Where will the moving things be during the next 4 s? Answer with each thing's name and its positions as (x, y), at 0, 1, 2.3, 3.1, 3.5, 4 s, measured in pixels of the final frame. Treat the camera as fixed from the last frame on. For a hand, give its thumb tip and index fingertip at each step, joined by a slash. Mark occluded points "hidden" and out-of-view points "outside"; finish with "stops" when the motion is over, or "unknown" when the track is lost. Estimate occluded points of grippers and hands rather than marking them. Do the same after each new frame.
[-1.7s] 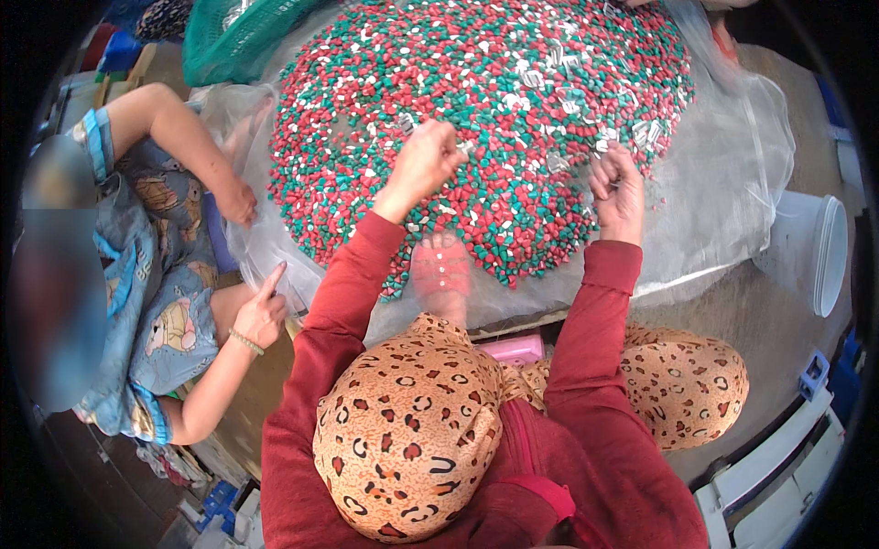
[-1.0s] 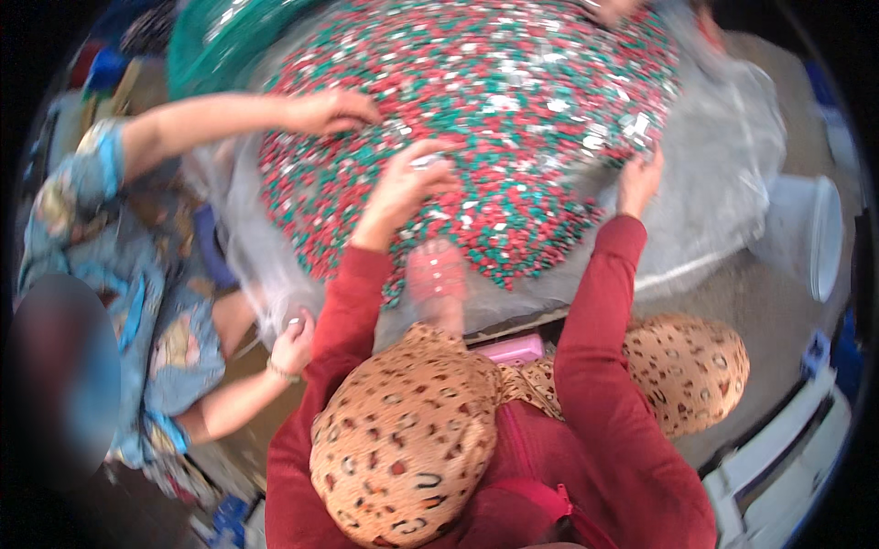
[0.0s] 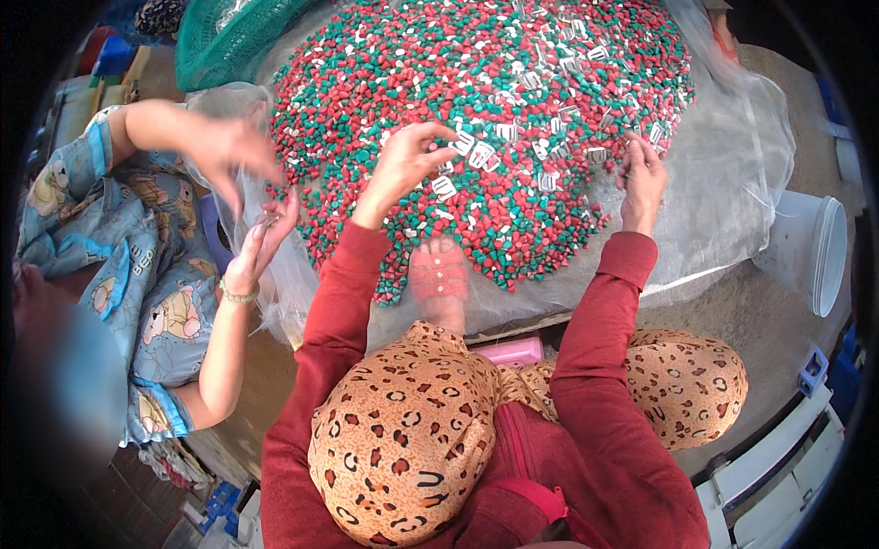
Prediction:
handful of silver metal buckles: (439, 144) (391, 153) (469, 184) hidden hidden hidden
handful of silver metal buckles: (632, 159) (482, 150) (545, 130) hidden hidden hidden
left hand: (455, 155)/(453, 142) (401, 124)/(411, 113) (467, 164)/(488, 158) (346, 25)/(369, 15) (517, 221)/(533, 212) (450, 184)/(443, 163)
right hand: (632, 143)/(625, 133) (473, 145)/(478, 133) (557, 106)/(541, 93) (616, 106)/(621, 87) (685, 148)/(698, 137) (576, 162)/(590, 151)

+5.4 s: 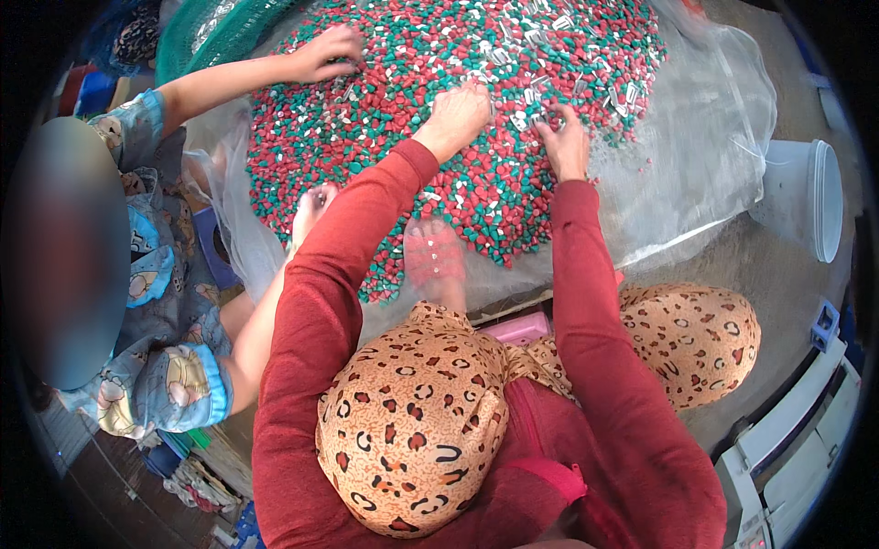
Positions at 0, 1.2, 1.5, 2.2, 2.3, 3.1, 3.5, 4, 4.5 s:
handful of silver metal buckles: (475, 96) (410, 102) (440, 84) (433, 104) (429, 95) (410, 129) (448, 123) (482, 117) (381, 107)
handful of silver metal buckles: (552, 122) (514, 126) (538, 114) (563, 113) (544, 105) (509, 128) (555, 132) (530, 127) (628, 130)
left hand: (491, 114)/(478, 97) (425, 92)/(423, 96) (467, 68)/(465, 63) (458, 109)/(434, 105) (456, 98)/(433, 100) (437, 125)/(436, 122) (468, 127)/(466, 118) (501, 126)/(500, 113) (371, 86)/(376, 94)
right hand: (539, 122)/(553, 117) (509, 129)/(515, 119) (531, 108)/(534, 103) (553, 99)/(552, 94) (524, 98)/(529, 86) (502, 123)/(505, 120) (550, 107)/(551, 104) (527, 128)/(528, 113) (642, 121)/(635, 107)

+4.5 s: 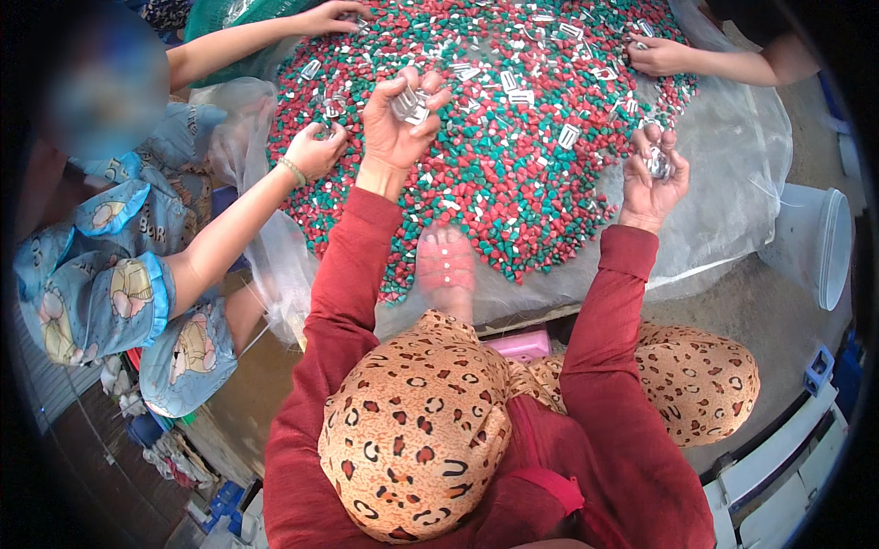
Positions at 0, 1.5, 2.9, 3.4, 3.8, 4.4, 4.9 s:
handful of silver metal buckles: (409, 106) (413, 137) (480, 199) (439, 147) (411, 112) hidden hidden
handful of silver metal buckles: (658, 161) (607, 130) hidden hidden hidden hidden hidden
left hand: (402, 82)/(406, 91) (438, 139)/(437, 125) (470, 144)/(505, 143) (401, 121)/(436, 97) (366, 99)/(394, 67) outside (455, 108)/(463, 72)
right hand: (672, 153)/(667, 138) (621, 114)/(599, 95) (472, 158)/(455, 142) (673, 112)/(623, 89) (646, 111)/(589, 98) (655, 112)/(599, 96) (614, 155)/(628, 136)

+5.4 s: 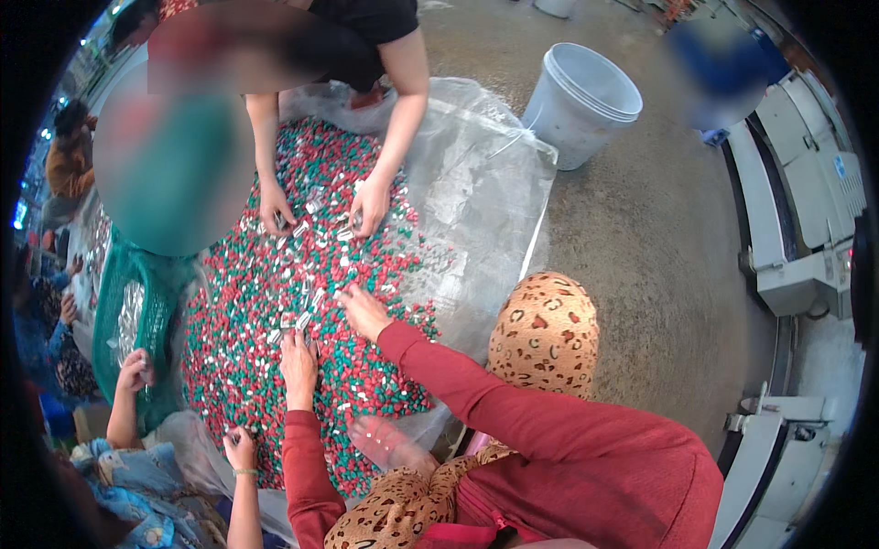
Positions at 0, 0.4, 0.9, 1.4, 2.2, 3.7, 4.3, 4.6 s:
handful of silver metal buckles: hidden hidden (284, 325) (309, 310) (321, 334) (302, 330) (308, 322) (283, 337)
handful of silver metal buckles: hidden hidden (378, 266) (337, 285) (354, 315) (355, 301) (365, 281) (363, 275)
left hand: (311, 344)/(300, 331) (276, 321)/(278, 316) (271, 301)/(290, 299) (316, 305)/(314, 308) (335, 323)/(324, 322) (308, 318)/(313, 323) (309, 320)/(309, 317) (277, 327)/(285, 324)
right hand: (348, 312)/(344, 302) (341, 292)/(342, 292) (369, 251)/(370, 252) (336, 294)/(336, 278) (355, 292)/(349, 305) (352, 312)/(354, 296) (360, 274)/(360, 275) (360, 274)/(346, 265)

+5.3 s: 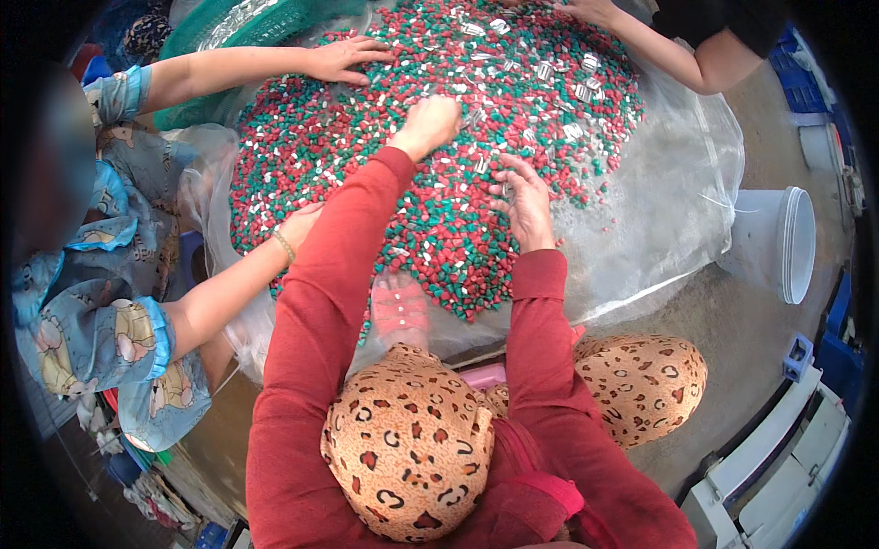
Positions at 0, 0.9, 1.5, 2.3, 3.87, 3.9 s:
handful of silver metal buckles: (445, 115) (469, 111) (389, 148) (368, 104) hidden hidden
handful of silver metal buckles: (508, 189) (520, 162) (510, 154) hidden hidden hidden
left hand: (462, 122)/(451, 118) (480, 124)/(486, 112) (380, 125)/(396, 131) (339, 85)/(352, 67) (495, 169)/(495, 154) (490, 168)/(490, 153)
right hand: (511, 163)/(504, 154) (508, 151)/(508, 152) (547, 131)/(500, 115) (460, 115)/(453, 90) (554, 136)/(569, 115) (552, 135)/(571, 110)

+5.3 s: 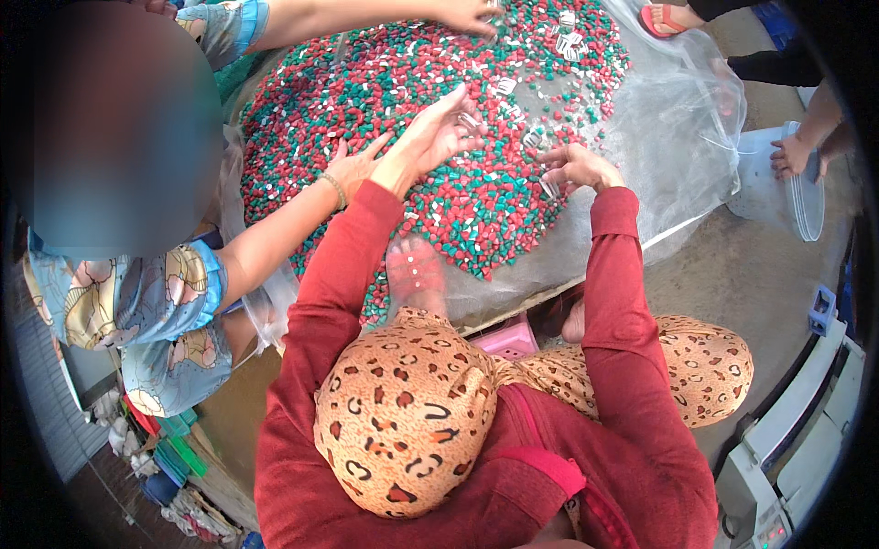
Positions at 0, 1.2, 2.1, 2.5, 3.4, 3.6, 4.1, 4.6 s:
handful of silver metal buckles: (467, 122) (414, 185) (358, 240) (392, 159) (380, 187) (390, 187) (402, 198) (369, 174)
handful of silver metal buckles: (551, 183) (585, 67) (447, 130) (529, 148) (462, 219) (467, 213) (478, 210) (487, 176)
left hand: (473, 99)/(482, 111) (426, 179)/(432, 174) (369, 221)/(376, 217) (405, 169)/(399, 151) (379, 187)/(383, 185) (389, 190)/(394, 182) (406, 207)/(400, 198) (366, 167)/(380, 162)
right hand: (542, 169)/(538, 153) (576, 66)/(571, 63) (447, 127)/(438, 125) (530, 146)/(524, 131) (457, 226)/(470, 225) (462, 220)/(480, 224) (485, 207)/(482, 207) (493, 182)/(489, 171)

